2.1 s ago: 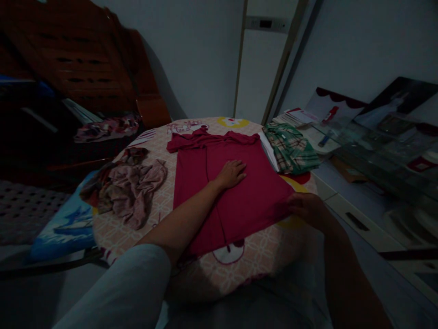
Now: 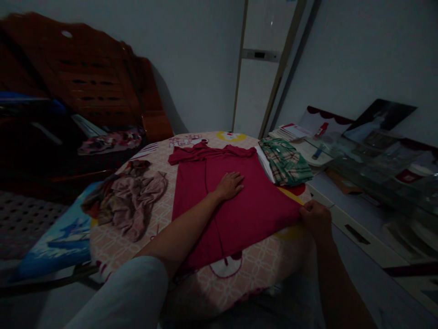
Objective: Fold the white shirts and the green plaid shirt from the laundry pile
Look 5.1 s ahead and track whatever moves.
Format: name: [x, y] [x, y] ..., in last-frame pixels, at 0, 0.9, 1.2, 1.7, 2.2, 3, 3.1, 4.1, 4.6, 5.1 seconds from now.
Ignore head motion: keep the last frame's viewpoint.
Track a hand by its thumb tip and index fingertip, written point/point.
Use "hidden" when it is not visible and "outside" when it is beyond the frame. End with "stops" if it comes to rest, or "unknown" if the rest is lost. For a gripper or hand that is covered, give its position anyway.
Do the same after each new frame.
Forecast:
left hand: [243, 186]/[243, 178] [239, 186]/[243, 182] [201, 200]/[199, 203] [184, 259]/[193, 220] [183, 256]/[191, 248] [186, 258]/[193, 250] [188, 256]/[193, 249] [258, 160]/[259, 151] [252, 156]/[255, 153] [232, 150]/[233, 147]
right hand: [302, 206]/[304, 211] [294, 206]/[296, 210] [294, 206]/[298, 210] [262, 223]/[262, 216] [221, 254]/[209, 251] [225, 257]/[212, 255] [225, 257]/[213, 254] [289, 207]/[290, 204] [290, 208]/[291, 206] [263, 219]/[256, 218]

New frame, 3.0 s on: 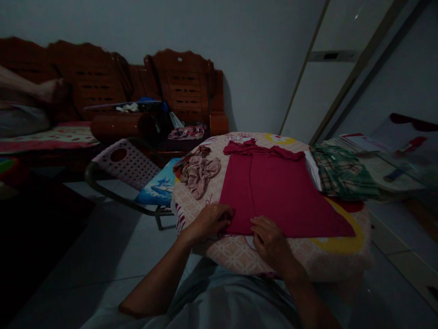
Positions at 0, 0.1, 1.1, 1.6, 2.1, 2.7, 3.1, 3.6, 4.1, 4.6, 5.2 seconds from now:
magenta shirt: [272, 192] [273, 191] [269, 198] [271, 198] [262, 193] [258, 194] stops
left hand: [227, 223]/[232, 219] [229, 222]/[232, 219] [305, 164]/[307, 155] [299, 159]/[302, 157] [278, 149]/[280, 147] [267, 151]/[269, 147] [265, 160]/[268, 155] [277, 184]/[277, 173] [274, 169]/[275, 161] [243, 166]/[248, 164] [244, 171]/[249, 164]
right hand: [257, 235]/[246, 229] [257, 234]/[248, 228] [334, 219]/[335, 217] [335, 220]/[337, 219] [300, 217]/[293, 213] [284, 222]/[275, 220] [270, 224]/[266, 223] [281, 206]/[277, 206] [272, 196]/[271, 185] stops

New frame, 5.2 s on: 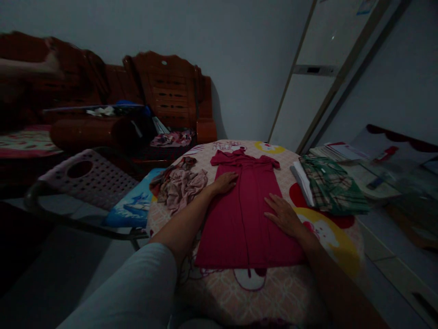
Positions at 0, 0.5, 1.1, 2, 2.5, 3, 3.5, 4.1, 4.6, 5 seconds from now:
left hand: [234, 183]/[239, 175] [235, 183]/[242, 178] [235, 182]/[242, 177] [257, 193]/[266, 191] [257, 192]/[269, 191] [253, 190]/[265, 190] [259, 195]/[262, 189] [257, 194]/[262, 190] [253, 184]/[257, 181] [256, 172]/[259, 169]
right hand: [265, 213]/[264, 198] [265, 212]/[264, 198] [268, 211]/[265, 202] [271, 250]/[261, 247] [263, 260]/[259, 249] [271, 255]/[266, 256] [265, 239]/[264, 236] [259, 195]/[258, 184] [253, 201]/[255, 187] [253, 200]/[255, 187]

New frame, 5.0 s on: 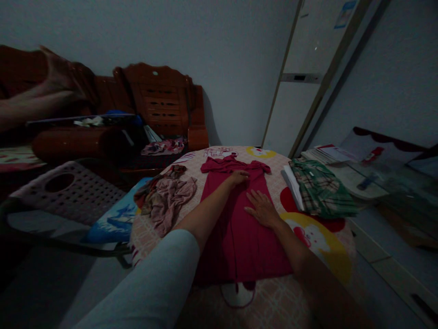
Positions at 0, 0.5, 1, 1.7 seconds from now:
left hand: [247, 178]/[250, 176] [243, 179]/[247, 178] [238, 179]/[242, 179] [226, 191]/[229, 182]

